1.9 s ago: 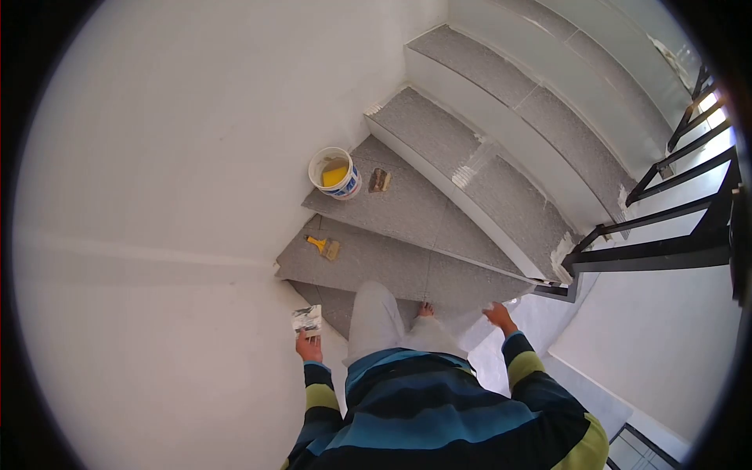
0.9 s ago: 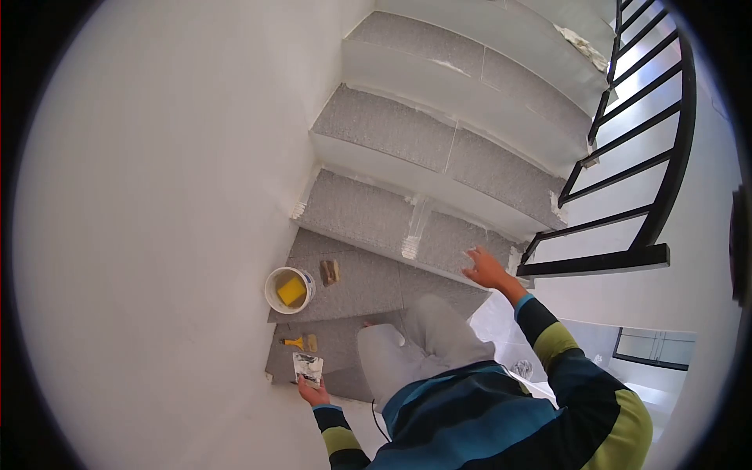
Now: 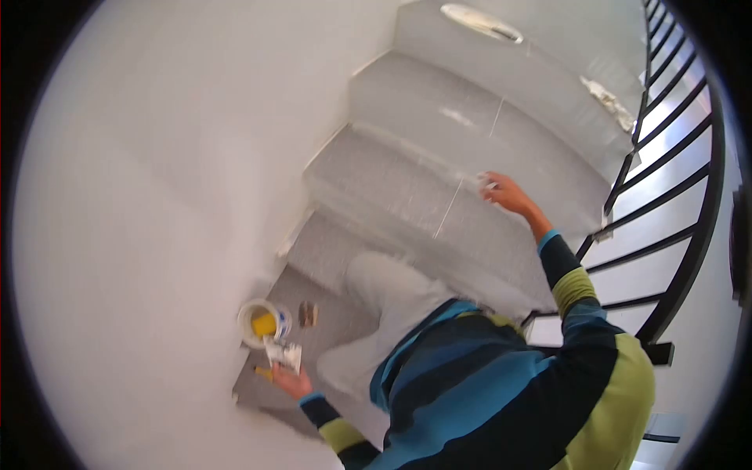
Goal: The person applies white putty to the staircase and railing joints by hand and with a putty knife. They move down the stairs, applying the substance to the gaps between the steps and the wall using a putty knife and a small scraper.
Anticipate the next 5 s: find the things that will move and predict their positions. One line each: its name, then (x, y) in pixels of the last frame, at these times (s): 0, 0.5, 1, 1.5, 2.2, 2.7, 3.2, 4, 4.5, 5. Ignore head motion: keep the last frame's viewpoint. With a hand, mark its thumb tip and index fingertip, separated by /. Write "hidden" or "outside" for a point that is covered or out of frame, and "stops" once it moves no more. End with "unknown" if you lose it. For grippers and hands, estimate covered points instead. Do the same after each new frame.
wide metal putty knife: (283, 355) (320, 321) (331, 323) (336, 325) (338, 320) (351, 294) (426, 148) (442, 125) (442, 124) (423, 145)
round white lid with putty: (482, 22) (482, 22) (479, 24) (472, 21) (440, 93) stops
yellow plastic scraper: hidden (486, 26) hidden hidden (457, 102) (463, 109) (461, 92) (446, 99) (433, 93) (453, 123)
small dark scraper: (503, 34) (503, 34) (509, 34) (514, 34) (481, 88) (481, 92) hidden hidden hidden (479, 93)
left hand: (295, 361)/(274, 357) (311, 327)/(312, 317) (320, 331)/(319, 320) (325, 336)/(323, 326) (326, 329)/(327, 318) (338, 302)/(338, 290) (406, 147)/(412, 139) (421, 129)/(427, 123) (422, 128)/(429, 122) (408, 148)/(412, 141)
right hand: (481, 187)/(480, 173) (502, 46)/(496, 49) (490, 25)/(486, 29) (503, 37)/(499, 36) (486, 98)/(482, 100) (483, 103)/(490, 102) (460, 91)/(464, 91) (454, 90)/(451, 90) (452, 90)/(448, 88) (460, 122)/(449, 109)

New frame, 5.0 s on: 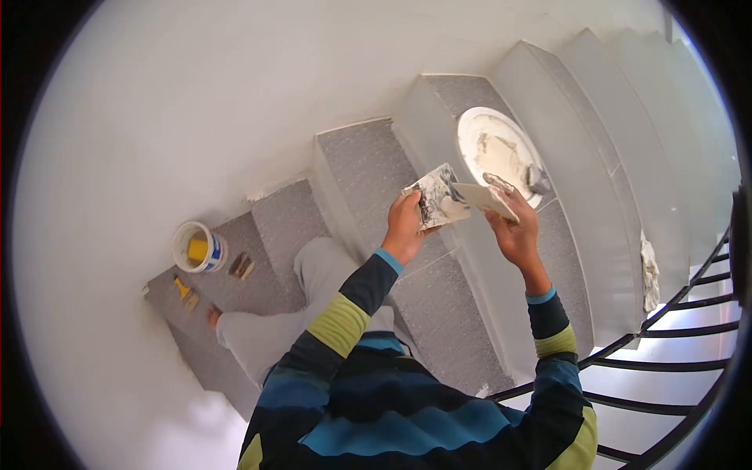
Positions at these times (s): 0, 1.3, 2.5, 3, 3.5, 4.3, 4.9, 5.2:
wide metal putty knife: (437, 197) (367, 263) (353, 298) (324, 303) (279, 307) (287, 303) (299, 274) (289, 248)
yellow plastic scraper: (484, 200) (401, 266) (376, 296) (364, 311) (397, 252) (516, 207) stops
small dark scraper: (538, 179) (538, 179) (538, 179) (538, 179) (538, 179) (538, 179) (500, 156) (324, 243)
left hand: (419, 191)/(430, 185) (344, 282)/(356, 273) (335, 321)/(333, 305) (308, 305)/(311, 291) (261, 306)/(264, 298) (267, 302)/(274, 292) (275, 272)/(282, 261) (270, 241)/(278, 236)
right hand: (492, 205)/(490, 184) (416, 275)/(395, 249) (380, 305)/(365, 285) (356, 307)/(346, 296) (402, 261)/(400, 250) (549, 178)/(559, 185) (508, 161)/(502, 151) (354, 236)/(318, 230)

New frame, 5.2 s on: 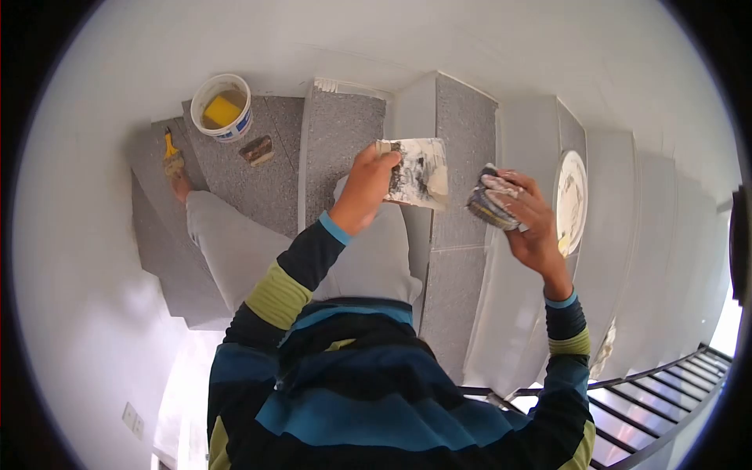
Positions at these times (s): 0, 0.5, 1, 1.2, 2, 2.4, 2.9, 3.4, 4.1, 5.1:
wide metal putty knife: (414, 172) (364, 147) (283, 155) (273, 167) (274, 164) (275, 164) (276, 168) (275, 165) (273, 166) (268, 162)
small dark scraper: (493, 201) (429, 145) (466, 109) (452, 97) (445, 100) (442, 98) (444, 97) (443, 97) (439, 115) (438, 107)
left hand: (396, 151)/(405, 150) (343, 140)/(347, 138) (272, 170)/(263, 149) (263, 181)/(253, 163) (252, 162)/(259, 153) (251, 163)/(259, 154) (253, 168)/(255, 159) (252, 165)/(254, 156) (246, 167)/(251, 158) (248, 171)/(252, 155)
right hand: (511, 210)/(493, 185) (447, 152)/(413, 143) (484, 113)/(457, 103) (470, 95)/(446, 91) (460, 92)/(443, 95) (460, 91)/(442, 91) (454, 97)/(444, 93) (455, 98)/(446, 92) (454, 109)/(438, 109) (445, 108)/(445, 109)

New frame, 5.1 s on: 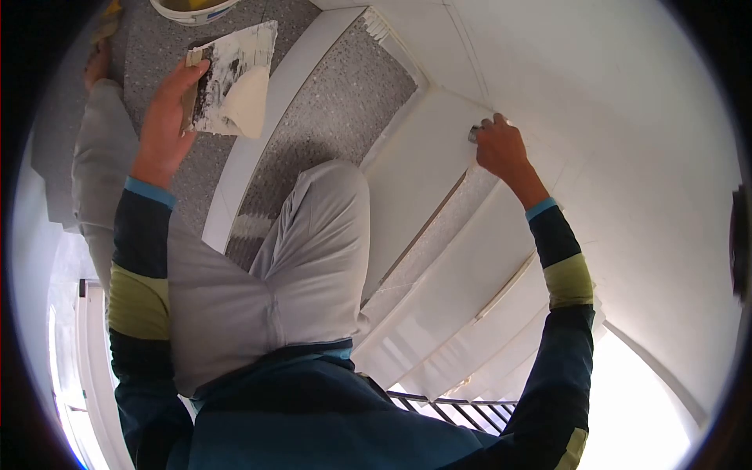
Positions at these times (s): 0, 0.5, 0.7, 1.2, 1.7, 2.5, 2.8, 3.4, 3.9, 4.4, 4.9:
wide metal putty knife: (233, 81) (235, 90) (220, 104) (219, 115) (219, 114) (206, 122) (211, 113) (214, 109) (290, 141) (349, 194) (272, 127)
small dark scraper: (476, 134) (451, 207) (419, 243) (389, 291) (380, 291) (407, 271) (397, 241) (410, 251) (439, 237) (422, 249) (429, 241)
left hand: (192, 84)/(212, 53) (201, 102)/(204, 70) (197, 113)/(190, 75) (196, 110)/(197, 78) (187, 118)/(187, 79) (179, 125)/(183, 78) (187, 107)/(189, 66) (179, 107)/(182, 71) (252, 134)/(268, 108) (337, 174)/(340, 160) (247, 147)/(243, 113)
right hand: (483, 143)/(482, 142) (468, 217)/(455, 205) (437, 249)/(422, 240) (397, 293)/(393, 288) (388, 294)/(388, 291) (417, 266)/(414, 258) (408, 248)/(406, 245) (424, 260)/(417, 254) (459, 250)/(443, 234) (452, 255)/(426, 246) (446, 244)/(433, 236)

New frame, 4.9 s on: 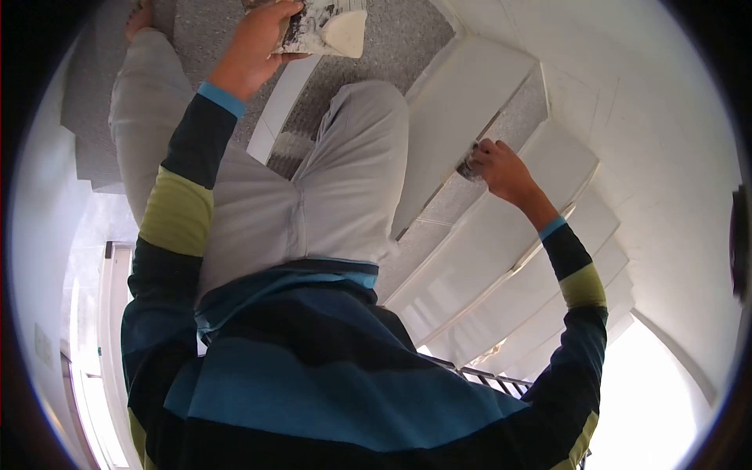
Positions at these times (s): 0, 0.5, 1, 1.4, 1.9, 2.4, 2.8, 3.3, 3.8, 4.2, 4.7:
wide metal putty knife: (323, 27) (320, 20) (316, 22) (317, 17) (307, 18) (309, 19) (306, 31) (307, 38) (310, 32) (312, 33) (324, 10)
small dark scraper: (470, 164) (484, 131) (504, 117) (500, 107) (500, 93) (419, 224) (438, 203) (411, 235) (396, 246) (412, 195) (374, 275)
left hand: (297, 45)/(298, 12) (297, 33)/(300, 14) (291, 26)/(297, 3) (291, 32)/outside (288, 10)/(303, 3) outside (280, 1)/(299, 2) (289, 4)/(306, 6) outside outside outside
right hand: (488, 169)/(474, 159) (502, 143)/(487, 133) (523, 122)/(505, 109) (522, 116)/(509, 108) (512, 99)/(510, 95) (439, 223)/(434, 220) (456, 210)/(440, 198) (424, 241)/(418, 234) (401, 260)/(401, 255) (421, 202)/(423, 201) (381, 276)/(383, 274)

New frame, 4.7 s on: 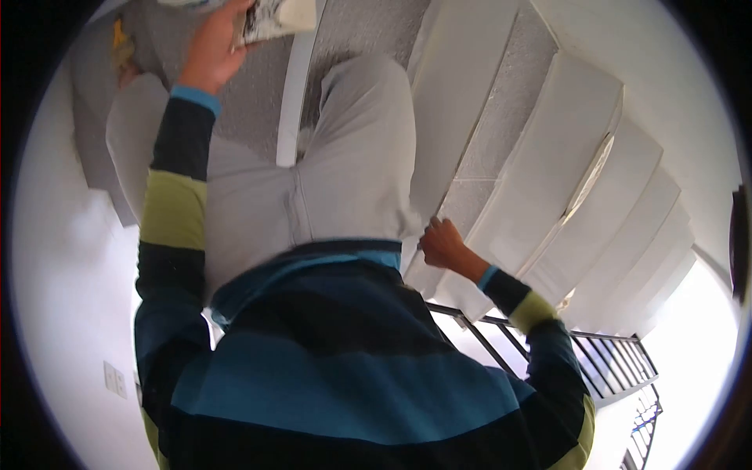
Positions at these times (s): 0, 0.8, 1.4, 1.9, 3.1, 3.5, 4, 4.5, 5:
wide metal putty knife: (277, 18) (283, 26) (312, 35) (280, 45) (285, 47) (278, 39) (317, 29) hidden hidden
small dark scraper: (421, 244) (528, 125) (527, 102) (524, 6) (509, 5) (535, 54) (492, 159) (467, 202) (425, 263)
left hand: (245, 5)/outside (257, 20)/(263, 13) (285, 19)/(297, 13) (256, 34)/(264, 28) (261, 35)/(270, 31) (253, 33)/(262, 27) (299, 1)/outside unknown
right hand: (428, 244)/(430, 242) (534, 143)/(529, 127) (535, 117)/(532, 100) (543, 16)/(529, 3) outside/(518, 2) (547, 48)/(543, 46) (496, 169)/(494, 155) (468, 217)/(466, 202) (424, 282)/(423, 265)

